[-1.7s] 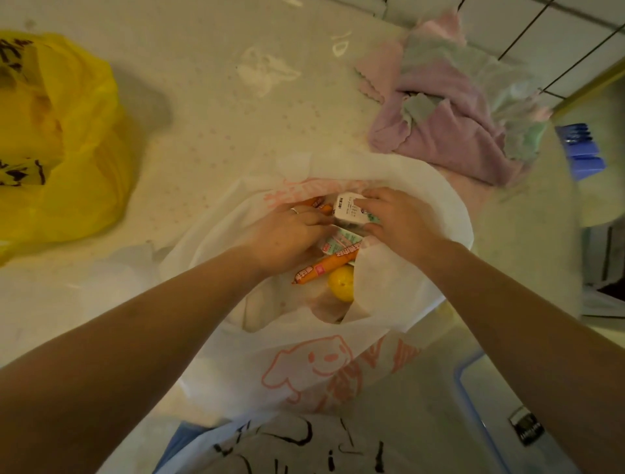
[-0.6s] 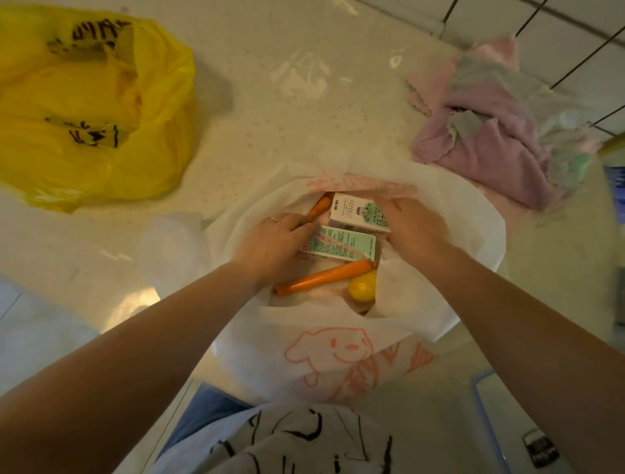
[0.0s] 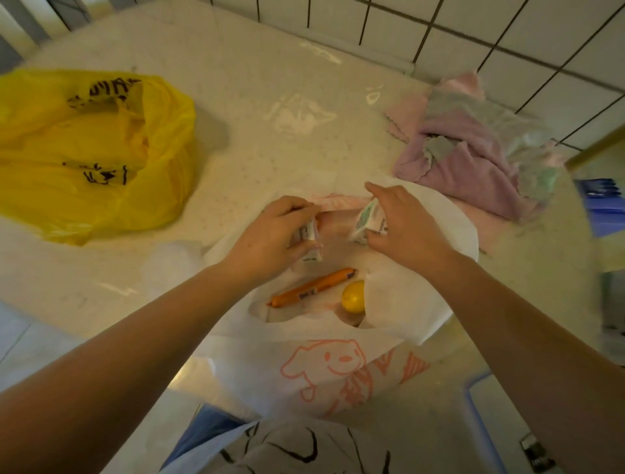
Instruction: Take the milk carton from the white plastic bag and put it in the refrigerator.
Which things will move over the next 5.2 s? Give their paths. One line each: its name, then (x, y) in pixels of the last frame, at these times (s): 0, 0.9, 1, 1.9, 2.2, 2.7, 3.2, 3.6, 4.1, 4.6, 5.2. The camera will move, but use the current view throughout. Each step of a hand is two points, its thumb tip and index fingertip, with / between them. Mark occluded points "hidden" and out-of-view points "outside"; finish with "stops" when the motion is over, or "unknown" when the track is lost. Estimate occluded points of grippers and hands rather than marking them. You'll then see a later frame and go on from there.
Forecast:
small white milk carton: (308, 239) (301, 230) (270, 224) hidden hidden hidden outside outside outside outside outside
small white milk carton: (369, 221) (353, 224) (326, 217) outside outside outside outside outside outside outside outside
left hand: (313, 244)/(316, 206) (304, 241)/(291, 200) (269, 233)/(252, 185) unknown
right hand: (364, 232)/(367, 180) (349, 237)/(360, 196) (323, 229)/(335, 181) unknown

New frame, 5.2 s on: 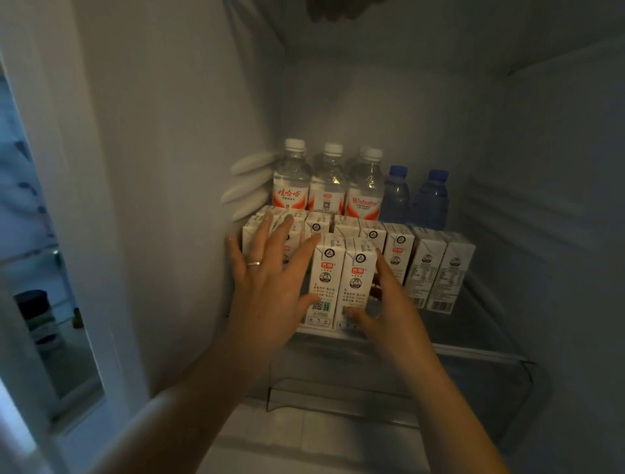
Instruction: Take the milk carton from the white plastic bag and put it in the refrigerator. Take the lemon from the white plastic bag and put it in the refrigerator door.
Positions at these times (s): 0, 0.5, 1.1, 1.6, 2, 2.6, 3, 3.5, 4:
small white milk carton: (325, 281) (316, 269) (314, 268) (314, 274) (314, 274) hidden hidden hidden hidden
small white milk carton: (355, 284) (344, 271) (342, 270) (343, 278) (343, 278) hidden hidden hidden hidden
left hand: (315, 302)/(309, 234) (306, 291)/(302, 229) (311, 292)/(304, 222) outside/(326, 396) unknown
right hand: (344, 312)/(360, 245) (333, 298)/(357, 237) (338, 297)/(363, 239) outside/(428, 396) unknown

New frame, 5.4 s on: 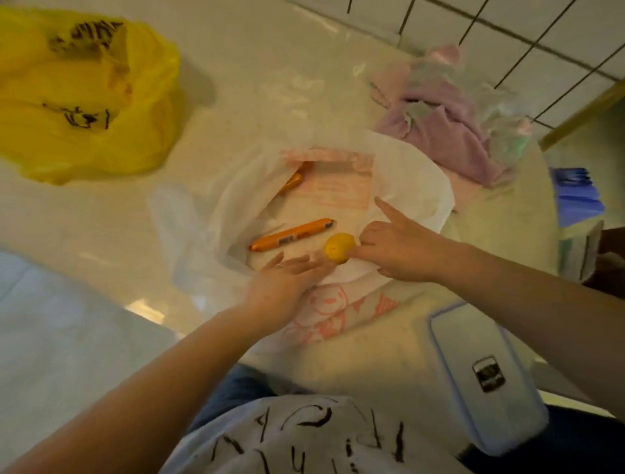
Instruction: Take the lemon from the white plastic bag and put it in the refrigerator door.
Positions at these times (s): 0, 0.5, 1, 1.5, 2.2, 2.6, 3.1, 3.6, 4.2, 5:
white plastic bag with red dog print: (308, 235) (330, 251) (330, 255) stops
yellow lemon: (339, 247) (339, 247) (339, 247) (339, 237) (301, 209) outside hidden hidden hidden outside
orange-yellow lemon with stem: hidden (367, 293) (367, 293) (359, 299) (344, 230) outside hidden hidden hidden outside
left hand: (316, 280)/(337, 256) (352, 333)/(371, 309) (346, 251)/(341, 227) (336, 252)/(340, 222) (299, 225)/(296, 185) outside unknown
right hand: (375, 262)/(345, 250) (399, 301)/(365, 267) (357, 240)/(352, 235) (352, 304)/(350, 280) (329, 243)/(338, 204) (15, 167)/(16, 81) unknown

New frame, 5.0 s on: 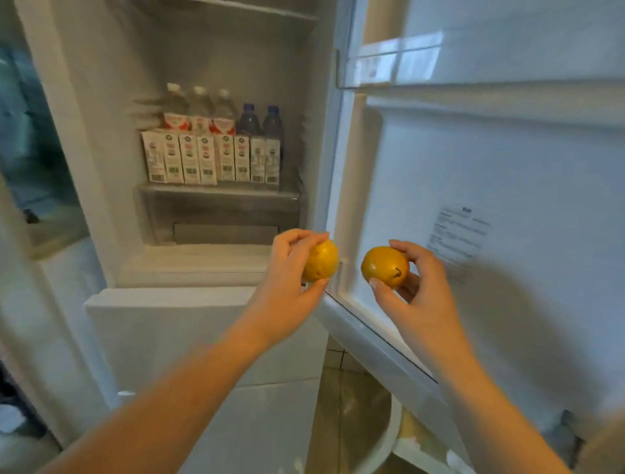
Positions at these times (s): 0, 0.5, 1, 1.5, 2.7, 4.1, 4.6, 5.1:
yellow lemon: (319, 260) (342, 270) (342, 289) (342, 289) (376, 354) hidden hidden hidden
orange-yellow lemon with stem: (385, 267) (370, 286) (367, 309) (365, 311) (396, 374) hidden hidden hidden
left hand: (332, 280)/(331, 232) (333, 288)/(366, 262) (344, 298)/(373, 293) (347, 289)/(375, 286) outside outside outside outside
right hand: (366, 283)/(387, 242) (379, 313)/(370, 273) (381, 332)/(367, 303) (381, 332)/(368, 296) outside unknown

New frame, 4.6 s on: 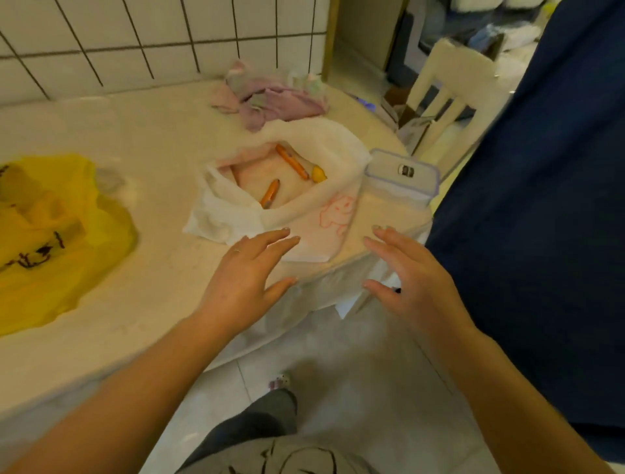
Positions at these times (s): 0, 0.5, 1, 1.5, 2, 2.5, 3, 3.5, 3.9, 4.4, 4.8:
white plastic bag with red dog print: (283, 191) (283, 191) (286, 192) (287, 189) (287, 190) (294, 182) (292, 180) stops
yellow lemon with straight stem: hidden hidden hidden hidden hidden hidden (342, 123) (342, 123) (343, 128) (345, 117) (365, 102)
greenish-yellow lemon with curved stem: hidden hidden hidden hidden hidden (322, 144) (322, 144) (324, 139) (321, 147) (320, 128) (306, 120)
left hand: (294, 280)/(294, 236) (322, 176)/(308, 154) (324, 166)/(279, 167) (343, 149)/(309, 147) (348, 150)/(316, 150) (352, 147)/(324, 148) (358, 151)/(337, 148) (329, 156)/(310, 152) (335, 164)/(320, 164) (332, 161)/(314, 154) (317, 158)/(290, 143)
right hand: (364, 283)/(369, 237) (364, 166)/(351, 141) (305, 160)/(283, 158) (341, 158)/(308, 142) (337, 151)/(311, 149) (341, 139)/(337, 145) (340, 150)/(311, 120) (323, 135)/(309, 130) (324, 147)/(310, 142) (329, 135)/(313, 120) (316, 134)/(298, 109)

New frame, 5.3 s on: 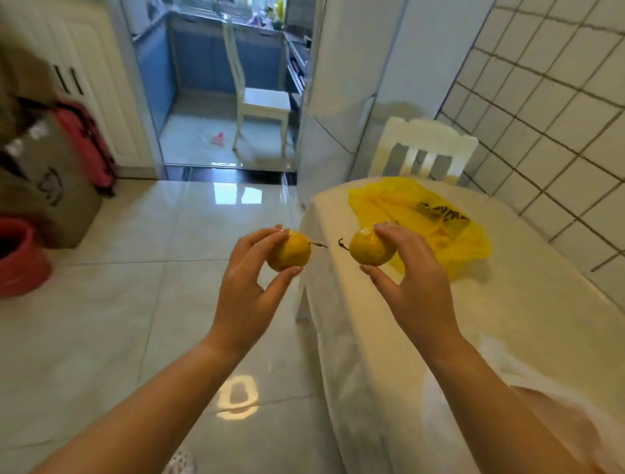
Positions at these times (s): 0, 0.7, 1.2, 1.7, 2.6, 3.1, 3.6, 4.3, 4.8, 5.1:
yellow lemon with straight stem: (289, 250) (133, 71) (197, 29) (257, 5) (338, 15) (347, 35) (345, 42) (330, 38) (319, 36) hidden
greenish-yellow lemon with curved stem: (372, 245) (207, 86) (240, 42) (287, 22) (346, 22) (353, 55) (350, 55) (345, 60) (345, 60) hidden
round orange-yellow lemon: hidden hidden hidden hidden (350, 27) (355, 63) (351, 66) (347, 70) (347, 70) hidden
left hand: (299, 269)/(286, 229) (152, 91)/(137, 70) (205, 40)/(196, 28) (264, 19)/(263, 8) (346, 38)/(355, 27) (350, 54)/(361, 49) (350, 52)/(355, 56) (333, 40)/(340, 42) (266, 77)/(273, 84) (240, 105)/(247, 110)
right hand: (363, 268)/(377, 229) (197, 96)/(207, 73) (235, 49)/(240, 32) (281, 28)/(288, 14) (341, 31)/(351, 17) (350, 57)/(362, 50) (346, 57)/(358, 52) (333, 46)/(342, 42) (254, 79)/(260, 82) (217, 109)/(221, 112)

